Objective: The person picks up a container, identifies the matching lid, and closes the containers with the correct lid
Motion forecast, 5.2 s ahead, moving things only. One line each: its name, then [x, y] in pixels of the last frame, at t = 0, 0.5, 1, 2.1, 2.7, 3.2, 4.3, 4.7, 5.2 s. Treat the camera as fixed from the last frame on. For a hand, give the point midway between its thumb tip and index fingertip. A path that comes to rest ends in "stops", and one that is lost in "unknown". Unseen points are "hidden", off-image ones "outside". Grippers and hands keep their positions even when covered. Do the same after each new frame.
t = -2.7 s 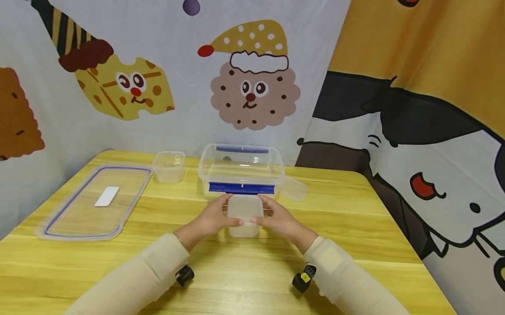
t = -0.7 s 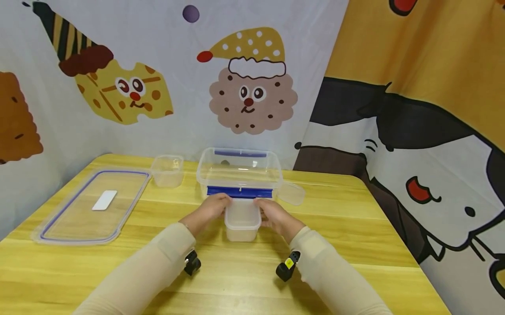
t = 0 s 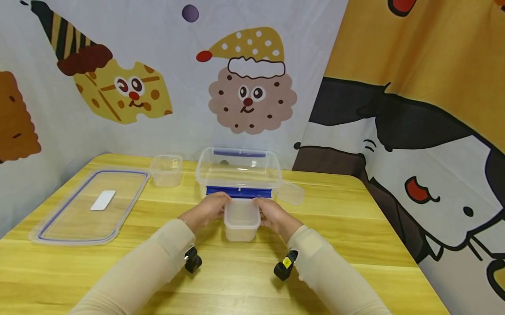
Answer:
left hand: [233, 202] [233, 202] [230, 203] [226, 218] [229, 222] [230, 222] [230, 223] [231, 222] [238, 220]
right hand: [252, 203] [254, 201] [256, 206] [259, 216] [257, 219] [257, 220] [256, 221] [258, 221] [264, 220]

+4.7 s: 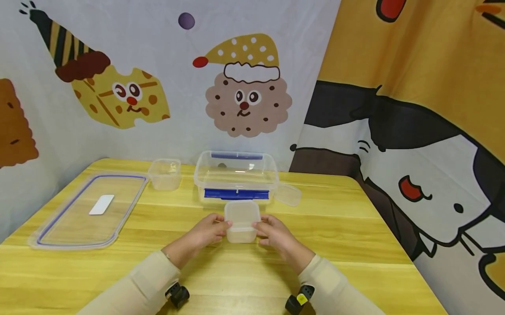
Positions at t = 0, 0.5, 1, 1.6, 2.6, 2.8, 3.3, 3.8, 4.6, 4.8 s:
small translucent square lid: [242, 214] [248, 212] [257, 210] [270, 205] [293, 195] [296, 193] [301, 191] [304, 187] [310, 184] [311, 184]
small clear square container: [242, 227] [248, 226] [256, 223] [269, 217] [292, 206] [295, 205] [300, 201] [303, 197] [309, 194] [310, 194]
left hand: [229, 223] [235, 221] [245, 219] [258, 212] [281, 201] [283, 199] [289, 195] [293, 192] [298, 190] [300, 189]
right hand: [255, 221] [261, 220] [270, 219] [284, 213] [309, 201] [311, 200] [317, 196] [320, 193] [325, 190] [326, 190]

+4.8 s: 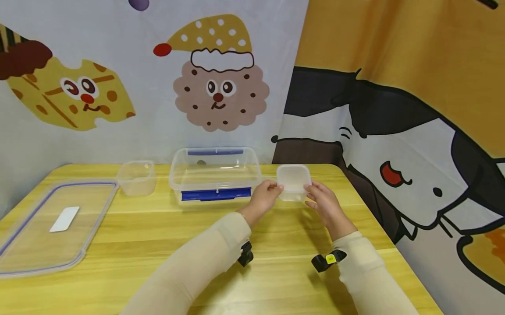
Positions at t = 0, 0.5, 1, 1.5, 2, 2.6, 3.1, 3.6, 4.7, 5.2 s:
small translucent square lid: [294, 179] [297, 178] [299, 179] [301, 181] [304, 180] [307, 178] stops
small clear square container: [293, 189] [296, 188] [299, 189] [300, 191] [303, 190] [308, 188] stops
left hand: [282, 185] [286, 185] [290, 187] [292, 189] [295, 187] [298, 184] [300, 182] [302, 183] [301, 182] [297, 181]
right hand: [309, 183] [312, 183] [314, 183] [315, 185] [318, 184] [322, 182] [323, 181] [324, 181] [325, 181] [331, 179]

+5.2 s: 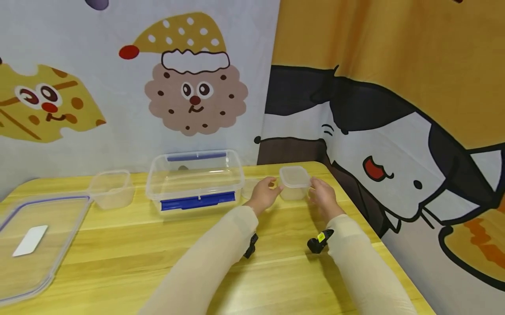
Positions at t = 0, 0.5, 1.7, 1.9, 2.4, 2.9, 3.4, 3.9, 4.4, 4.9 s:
left hand: [281, 182] [276, 181] [242, 185] [234, 187] [201, 193] [170, 193] [150, 189] [140, 189] stops
right hand: [315, 178] [321, 176] [320, 177] [318, 178] [307, 179] [288, 180] [271, 178] [261, 175] [253, 176] [247, 179]

